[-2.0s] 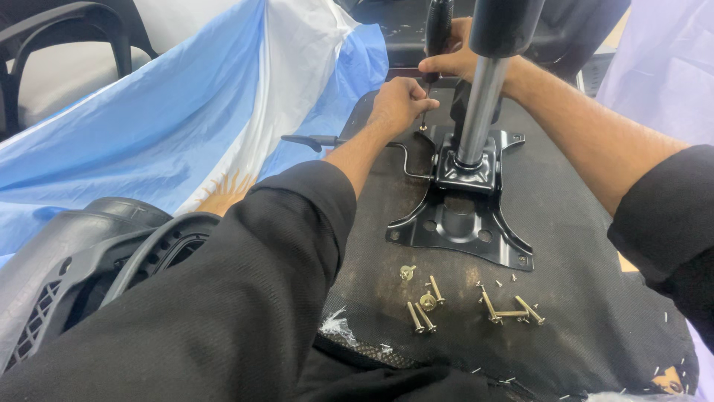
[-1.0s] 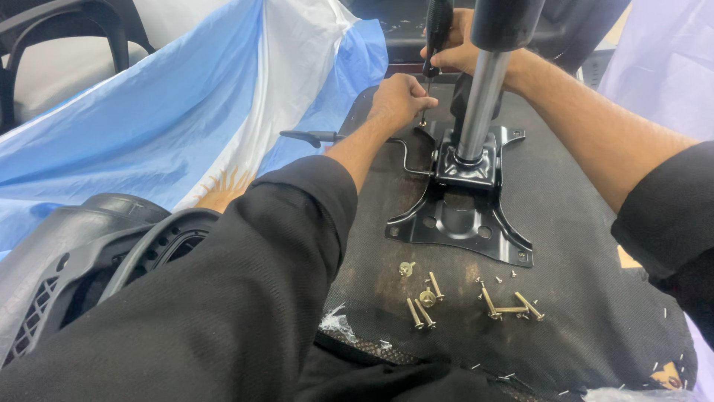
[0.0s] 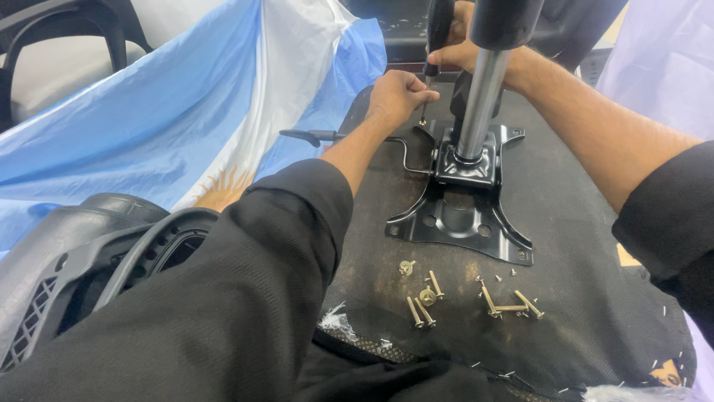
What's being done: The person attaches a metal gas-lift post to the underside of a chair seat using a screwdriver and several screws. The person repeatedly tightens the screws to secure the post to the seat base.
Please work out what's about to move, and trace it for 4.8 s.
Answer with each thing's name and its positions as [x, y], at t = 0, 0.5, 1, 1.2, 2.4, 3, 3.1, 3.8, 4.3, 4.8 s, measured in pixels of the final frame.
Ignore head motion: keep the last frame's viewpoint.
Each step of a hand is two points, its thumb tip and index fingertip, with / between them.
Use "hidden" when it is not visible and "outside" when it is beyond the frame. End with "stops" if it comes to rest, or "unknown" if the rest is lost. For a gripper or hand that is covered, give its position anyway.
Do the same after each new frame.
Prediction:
left hand: [434, 98]/[422, 97] [434, 100]/[424, 95] [434, 98]/[428, 94] [436, 98]/[423, 94] [436, 93]/[428, 91] [434, 94]/[429, 92] [435, 96]/[426, 93] [436, 98]/[425, 94] [437, 91]/[429, 88] [436, 87]/[434, 83]

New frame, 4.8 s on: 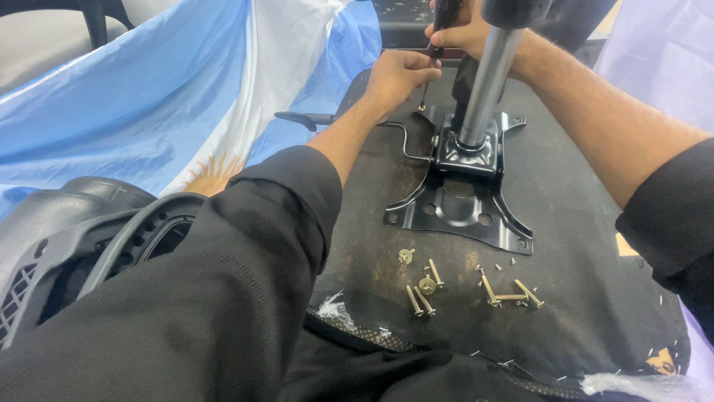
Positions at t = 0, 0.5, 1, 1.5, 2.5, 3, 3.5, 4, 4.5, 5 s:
left hand: [437, 74]/[435, 71] [439, 76]/[427, 76] [437, 75]/[434, 73] [437, 76]/[433, 72] [438, 82]/[438, 77] [439, 80]/[432, 79] [436, 75]/[433, 73] [437, 76]/[436, 71] [440, 81]/[427, 78] [424, 110]/[423, 102]
right hand: [432, 40]/[432, 11] [428, 43]/[436, 17] [433, 41]/[431, 21] [434, 39]/[435, 12] [433, 40]/[437, 15] [431, 42]/[441, 25] [432, 36]/[437, 16] [436, 38]/[438, 18] [432, 42]/[433, 20] [438, 39]/[450, 32]

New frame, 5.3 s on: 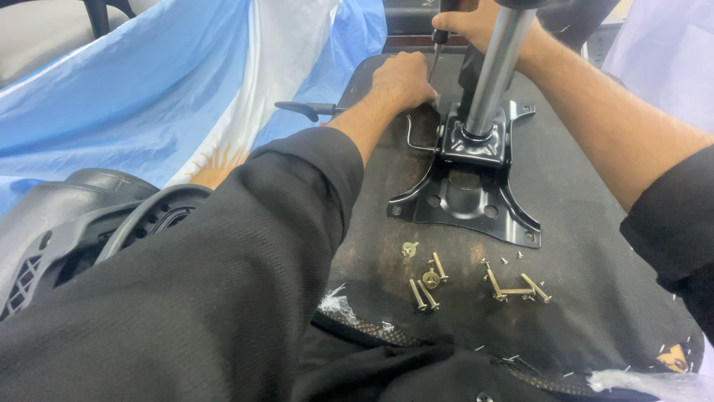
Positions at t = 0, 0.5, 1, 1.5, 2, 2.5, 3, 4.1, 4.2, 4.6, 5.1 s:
left hand: [430, 96]/[417, 80] [434, 99]/[415, 91] [432, 81]/[428, 82] [433, 81]/[428, 82] [436, 72]/[426, 81] [437, 72]/[432, 77] [437, 74]/[437, 75] [441, 69]/[432, 74] [441, 70]/[431, 74] [439, 66]/[437, 64] [438, 63]/[435, 63]
right hand: [438, 23]/[453, 19] [434, 25]/[445, 20] [434, 26]/[434, 12] [437, 24]/[438, 18] stops

